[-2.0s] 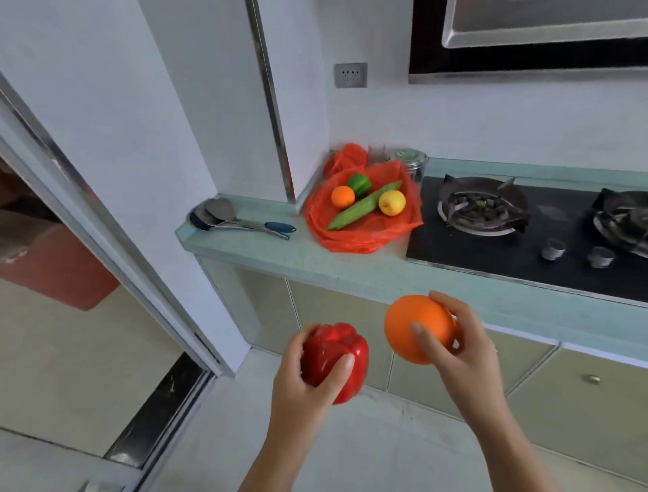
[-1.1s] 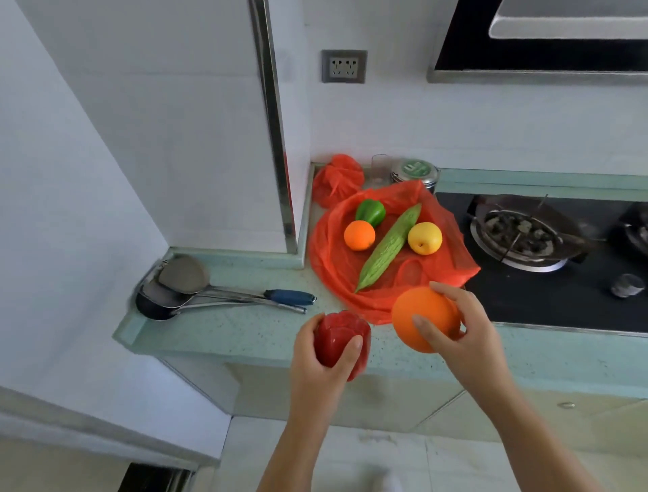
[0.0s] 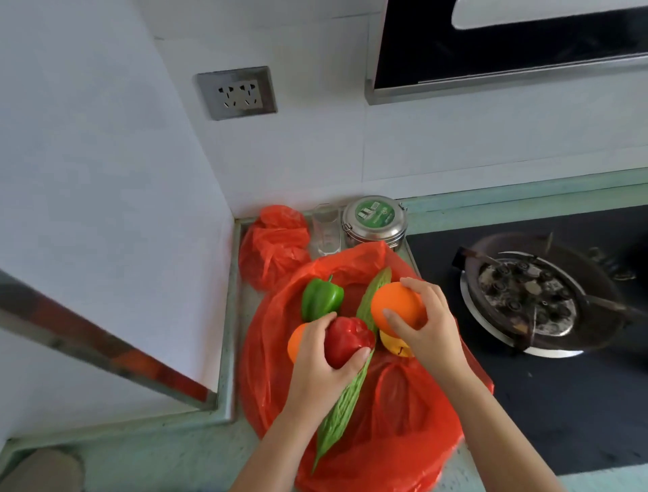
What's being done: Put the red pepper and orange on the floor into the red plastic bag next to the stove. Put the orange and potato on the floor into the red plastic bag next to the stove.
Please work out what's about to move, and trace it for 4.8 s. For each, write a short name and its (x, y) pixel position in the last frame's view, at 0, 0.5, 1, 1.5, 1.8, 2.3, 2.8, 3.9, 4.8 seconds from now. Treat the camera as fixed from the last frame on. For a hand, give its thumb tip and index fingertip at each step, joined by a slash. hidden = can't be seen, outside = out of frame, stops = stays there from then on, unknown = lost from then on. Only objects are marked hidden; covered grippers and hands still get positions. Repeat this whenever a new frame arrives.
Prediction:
red bell pepper: (349, 343) (392, 363) (401, 376) (399, 376) (399, 376) (399, 376) (399, 376) hidden hidden
orange: (398, 308) (393, 293) (368, 277) (355, 284) (354, 276) (354, 276) (354, 276) hidden hidden
left hand: (371, 349)/(340, 311) (418, 378)/(398, 329) (408, 381)/(391, 341) (396, 388)/(380, 346) (379, 377)/(363, 343) (370, 401)/(362, 368) outside/(367, 458) unknown
right hand: (384, 313)/(397, 281) (381, 292)/(390, 263) (358, 278)/(364, 251) (346, 291)/(349, 256) (364, 296)/(369, 265) (404, 376)/(410, 347) outside/(442, 482) unknown

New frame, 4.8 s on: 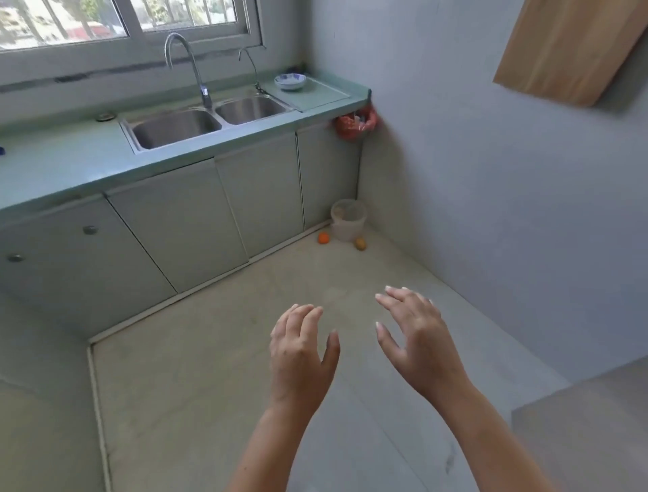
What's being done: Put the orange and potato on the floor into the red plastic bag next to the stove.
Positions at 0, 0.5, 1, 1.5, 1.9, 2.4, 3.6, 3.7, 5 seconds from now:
orange: (323, 237) (323, 237) (323, 237) (323, 237) (323, 237) (323, 237) (325, 237) (325, 237) (334, 221)
yellow potato: (360, 243) (360, 243) (360, 243) (360, 243) (360, 243) (360, 243) (359, 243) (358, 243) (368, 219)
left hand: (330, 329)/(319, 312) (339, 226)/(334, 219) (375, 150)/(370, 148) (349, 133)/(346, 136) (344, 146)/(342, 148) (338, 203)/(335, 205) (328, 237)/(322, 232) (328, 237)/(322, 232) (338, 222)/(333, 214)
right hand: (381, 322)/(379, 298) (378, 216)/(379, 209) (396, 148)/(396, 146) (374, 131)/(374, 132) (365, 141)/(365, 142) (364, 207)/(364, 207) (357, 242)/(358, 237) (356, 243)/(357, 237) (366, 220)/(367, 211)

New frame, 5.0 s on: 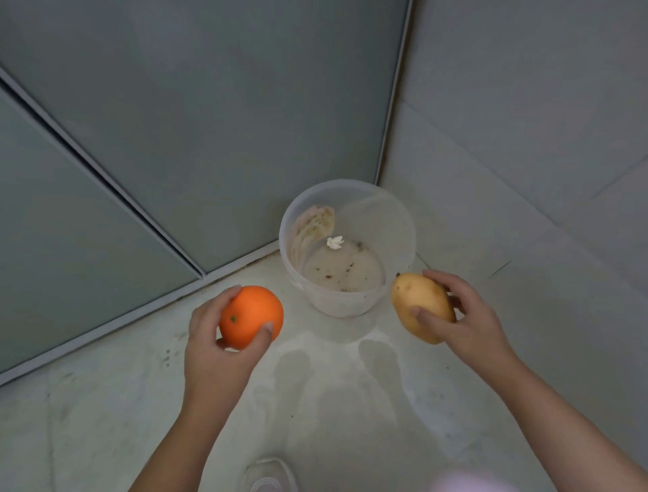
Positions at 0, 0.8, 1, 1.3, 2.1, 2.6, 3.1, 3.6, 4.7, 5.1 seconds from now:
orange: (251, 318) outside hidden hidden hidden hidden hidden hidden hidden hidden
left hand: (272, 324)/(245, 288) outside unknown

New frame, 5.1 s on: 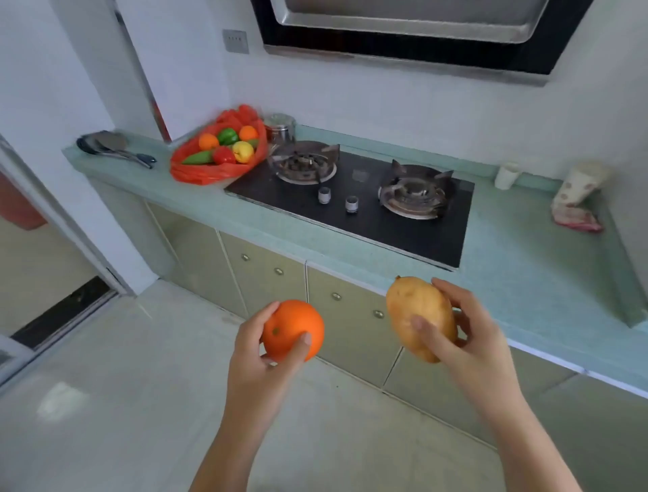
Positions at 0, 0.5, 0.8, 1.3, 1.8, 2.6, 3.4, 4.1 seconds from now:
orange: (293, 331) (146, 247) (116, 225) (117, 140) (116, 125) (185, 133) (199, 148) (197, 145)
yellow potato: (421, 319) (213, 211) (172, 185) (169, 132) (168, 128) (207, 127) (221, 126) (224, 129)
left hand: (306, 341)/(283, 302) (162, 255)/(139, 232) (130, 233)/(108, 213) (130, 151)/(113, 132) (129, 133)/(119, 121) (190, 139)/(199, 134) (201, 157)/(210, 149) (206, 130)/(210, 128)
right hand: (407, 319)/(430, 284) (209, 215)/(215, 185) (169, 186)/(173, 162) (163, 131)/(172, 118) (165, 128)/(173, 114) (204, 124)/(218, 118) (217, 125)/(229, 118) (220, 128)/(232, 122)

